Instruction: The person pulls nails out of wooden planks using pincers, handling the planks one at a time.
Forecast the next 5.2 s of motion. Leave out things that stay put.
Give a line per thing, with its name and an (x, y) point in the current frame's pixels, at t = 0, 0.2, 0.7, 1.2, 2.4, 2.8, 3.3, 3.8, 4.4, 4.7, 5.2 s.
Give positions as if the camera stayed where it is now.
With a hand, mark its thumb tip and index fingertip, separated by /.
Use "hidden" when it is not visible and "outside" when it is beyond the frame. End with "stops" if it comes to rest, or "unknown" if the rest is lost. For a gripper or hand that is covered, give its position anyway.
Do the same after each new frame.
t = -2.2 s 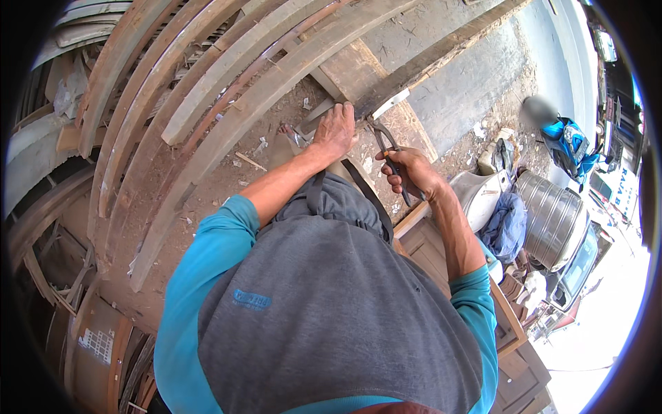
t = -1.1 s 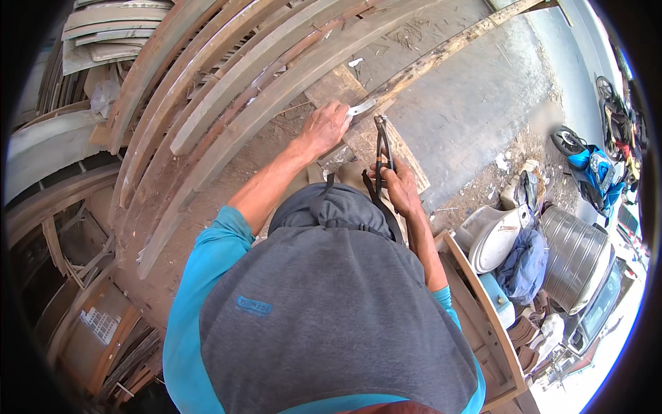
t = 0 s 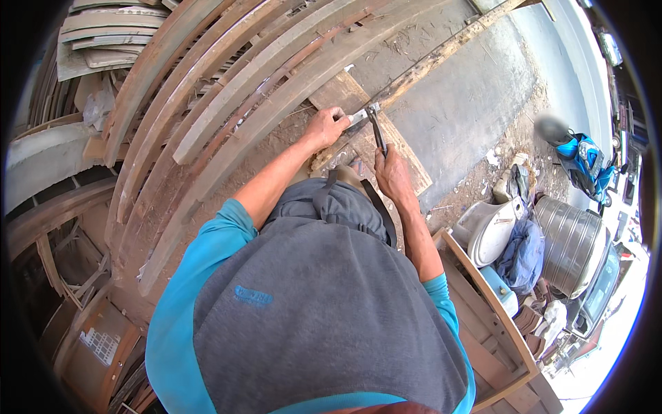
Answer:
metal pincers: (378, 135) (386, 122) (376, 128) (387, 145) (399, 157) (382, 160) (370, 159) (359, 156) (387, 165) (383, 159) (357, 156)
long weathered wooden plank: (424, 65) (424, 65) (424, 65) (424, 65) (421, 78) (417, 81) (411, 87) (407, 90) (417, 80) (419, 78) (410, 78)
small white metal strip: (360, 115) (363, 109) (352, 67) (313, 129) hidden hidden hidden hidden hidden hidden hidden
left hand: (350, 117)/(341, 121) (352, 115)/(341, 119) (363, 96)/(359, 86) (304, 129)/(292, 126) (355, 159)/(330, 143) (353, 158)/(330, 145) (344, 162)/(332, 142) (342, 164)/(330, 144) (351, 160)/(332, 141) (351, 158)/(330, 142) (346, 162)/(335, 144)
right hand: (378, 147)/(383, 152) (378, 144)/(383, 147) (377, 146)/(383, 152) (384, 157)/(377, 159) (406, 162)/(391, 160) (378, 172)/(374, 182) (363, 171)/(358, 180) (346, 168)/(341, 173) (389, 168)/(381, 167) (378, 168)/(369, 171) (348, 171)/(348, 170)

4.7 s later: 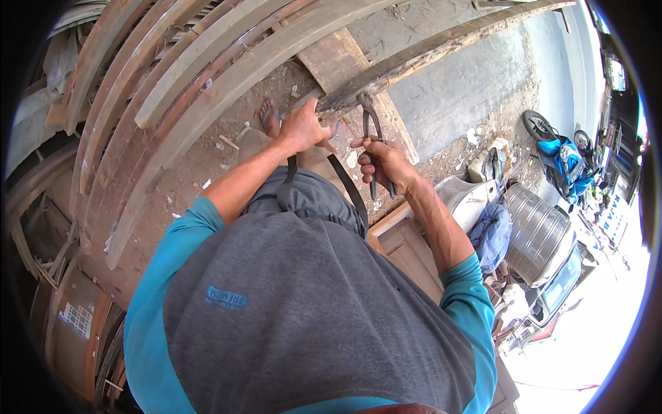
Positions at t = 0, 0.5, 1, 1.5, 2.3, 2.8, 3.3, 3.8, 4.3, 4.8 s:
metal pincers: (373, 135) (343, 125) (352, 131) (372, 145) (392, 147) (386, 155) (391, 154) (391, 156) (396, 149) (385, 121)
long weathered wooden plank: (424, 54) (414, 51) (446, 37) (446, 37) (446, 37) (446, 37) (446, 37) (446, 37) (418, 45) (427, 45)
left hand: (336, 127)/(314, 107) (331, 131)/(319, 109) (351, 98)/(350, 92) (365, 92)/(361, 88) (357, 65)/(367, 70) (365, 110)/(366, 108) (367, 122)/(366, 117) (328, 105)/(314, 80) (316, 128)/(306, 105) (312, 127)/(301, 103)
right hand: (367, 143)/(356, 145) (332, 141)/(331, 139) (350, 150)/(356, 145) (374, 163)/(372, 157) (385, 164)/(381, 166) (383, 170)/(382, 173) (389, 169)/(392, 175) (388, 170)/(387, 177) (393, 160)/(387, 158) (394, 145)/(384, 123)

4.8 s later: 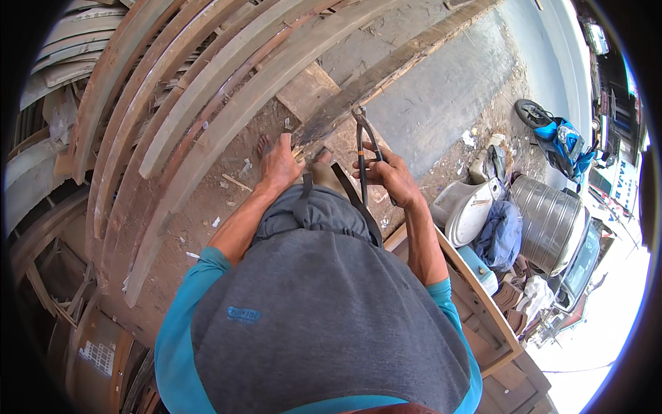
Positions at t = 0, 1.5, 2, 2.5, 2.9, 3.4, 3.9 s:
metal pincers: (366, 145) (382, 143) (360, 142) (363, 148) (376, 146) (358, 144) (379, 184)
long weathered wooden plank: (398, 61) (389, 75) (389, 72) (390, 73) (393, 72) (393, 72) (375, 80)
right hand: (378, 167)/(366, 147) (387, 147)/(377, 162) (356, 144)/(347, 158) (363, 150)/(349, 154) (377, 150)/(366, 158) (349, 150)/(343, 153) (377, 201)/(377, 206)

